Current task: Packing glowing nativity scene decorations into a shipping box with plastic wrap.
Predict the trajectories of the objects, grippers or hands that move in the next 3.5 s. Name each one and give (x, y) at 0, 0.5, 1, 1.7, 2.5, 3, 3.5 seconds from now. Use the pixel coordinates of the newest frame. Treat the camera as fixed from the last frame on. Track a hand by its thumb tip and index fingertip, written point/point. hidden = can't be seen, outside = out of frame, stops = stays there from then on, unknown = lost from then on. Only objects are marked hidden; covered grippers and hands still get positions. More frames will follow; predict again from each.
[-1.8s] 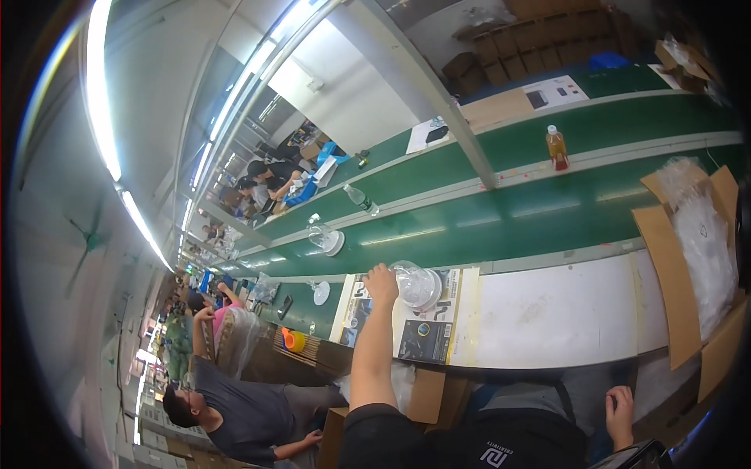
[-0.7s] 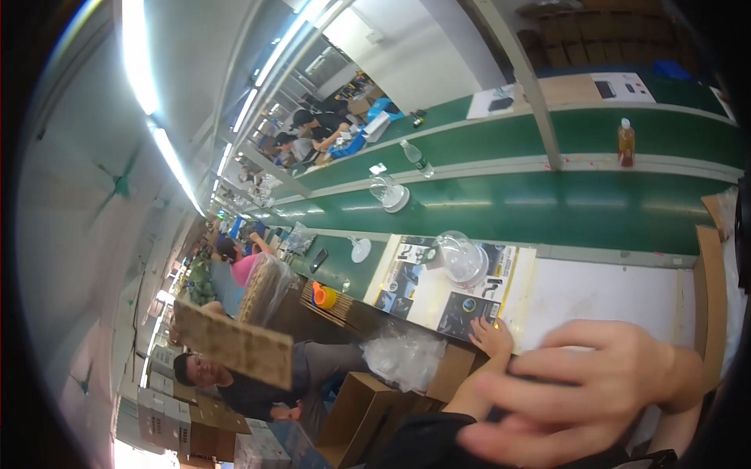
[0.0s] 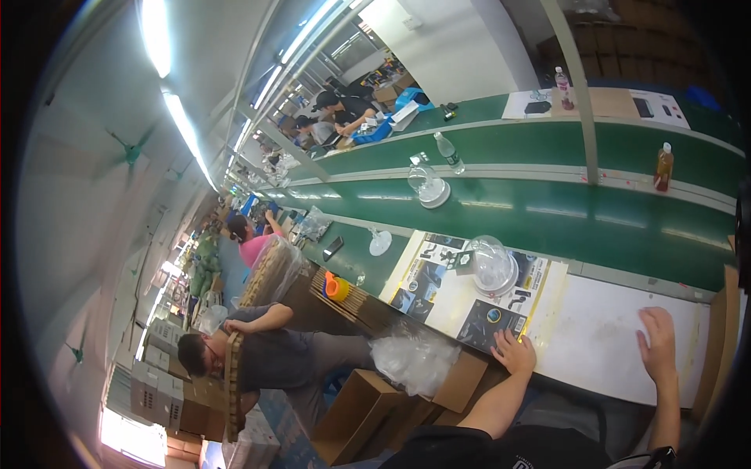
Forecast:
right hand: (644, 339)/(647, 316) (656, 362)/(670, 342) (653, 364)/(669, 343) (653, 364)/(669, 343) (659, 360)/(672, 341) (651, 367)/(667, 347) (647, 365)/(664, 346)

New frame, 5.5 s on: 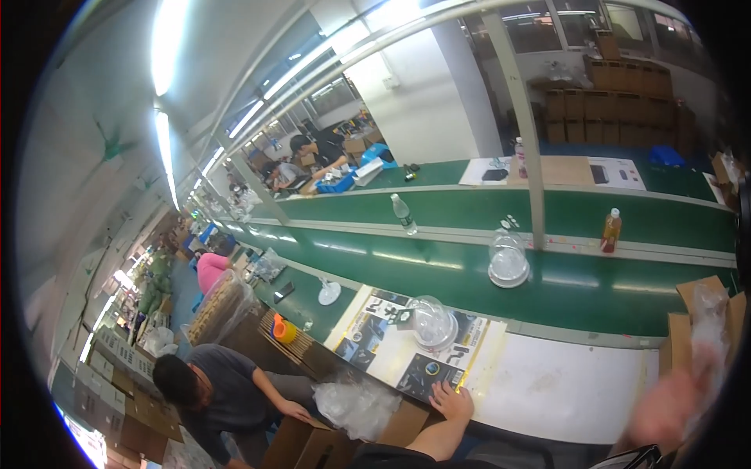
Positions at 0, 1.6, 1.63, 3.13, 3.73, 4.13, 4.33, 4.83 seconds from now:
clear dome nativity decoration with green tag: (508, 259) (584, 245) (585, 242) (578, 231) (570, 230) stops
left hand: (464, 385)/(447, 379) (567, 223)/(559, 217) (569, 217)/(561, 211) (577, 211)/(572, 201) (445, 398)/(438, 390) (448, 374)/(426, 375) stops

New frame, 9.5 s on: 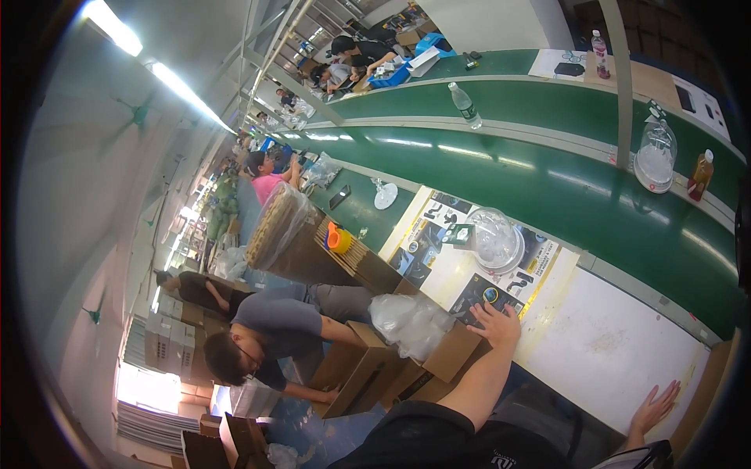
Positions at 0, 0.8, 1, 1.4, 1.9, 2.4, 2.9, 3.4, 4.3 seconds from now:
long brown cardboard shipping box: (356, 371) (356, 371) (356, 371) (356, 371) (356, 371) (356, 371) (356, 371) (380, 410) (379, 438)
left hand: (506, 305)/(483, 301) (505, 305)/(482, 301) (505, 305)/(482, 301) (506, 305)/(483, 302) (504, 305)/(482, 302) (506, 304)/(484, 301) (460, 364)/(441, 348) (435, 409)/(422, 406) (291, 421)/(299, 415)

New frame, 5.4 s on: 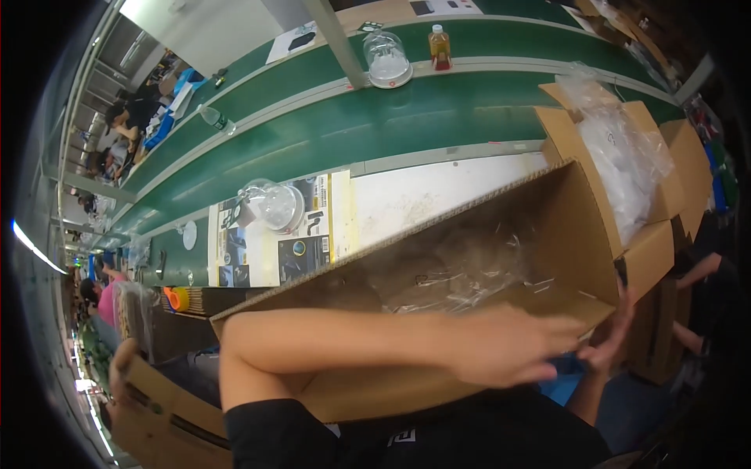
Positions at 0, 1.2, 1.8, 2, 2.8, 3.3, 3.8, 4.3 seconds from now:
clear dome nativity decoration with green tag: (273, 205) (280, 195) (278, 199) (270, 184) (355, 134) (347, 158) (307, 239) (267, 351)
long brown cardboard shipping box: (428, 293) (403, 278) (407, 262) (400, 253) (408, 334) stops
left hand: (549, 375)/(574, 339) (248, 196)/(256, 182) (258, 199)/(251, 184) (263, 168)/(250, 159) (227, 57)/(206, 67) (191, 144)/(170, 138) (181, 207)/(190, 213) (127, 249)/(137, 258)
right hand: (573, 355)/(613, 294) (578, 338)/(602, 307) (570, 333)/(595, 300) (573, 328)/(599, 282) (439, 216)/(424, 173) (443, 251)/(433, 200) (456, 364)/(398, 348) (422, 450)/(353, 450)

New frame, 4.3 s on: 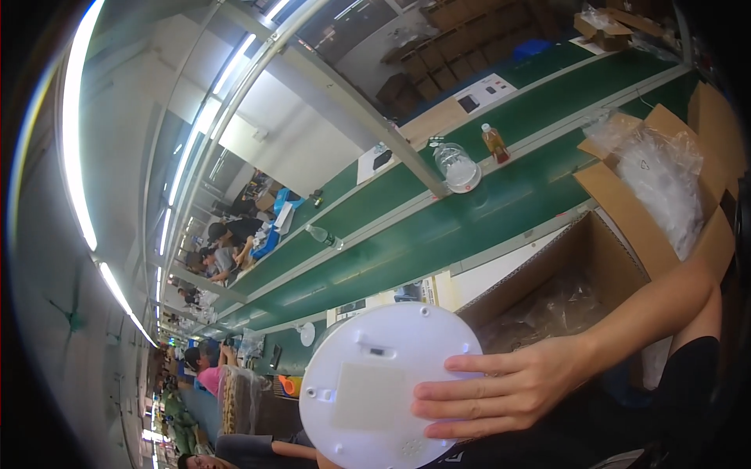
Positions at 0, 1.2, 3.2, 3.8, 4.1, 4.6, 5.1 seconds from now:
clear dome nativity decoration with green tag: (388, 387) (436, 371) (444, 374) (435, 372) (429, 374) (424, 379) (432, 378)
clear plastic wrap liner: (547, 313) (522, 346) (516, 326) (510, 339) (497, 332) (501, 346) (493, 351)
left hand: (271, 339)/(279, 346) (419, 387)/(415, 372) (426, 385)/(423, 373) (419, 376)/(412, 368) (413, 372)/(401, 369) (410, 370)/(397, 366) (420, 373)/(410, 367)
right hand: (479, 430)/(433, 417) (509, 355)/(512, 353) (503, 397)/(500, 386) (505, 404)/(488, 409) (498, 404)/(482, 409) (473, 398)/(459, 388) (478, 418)/(462, 415)

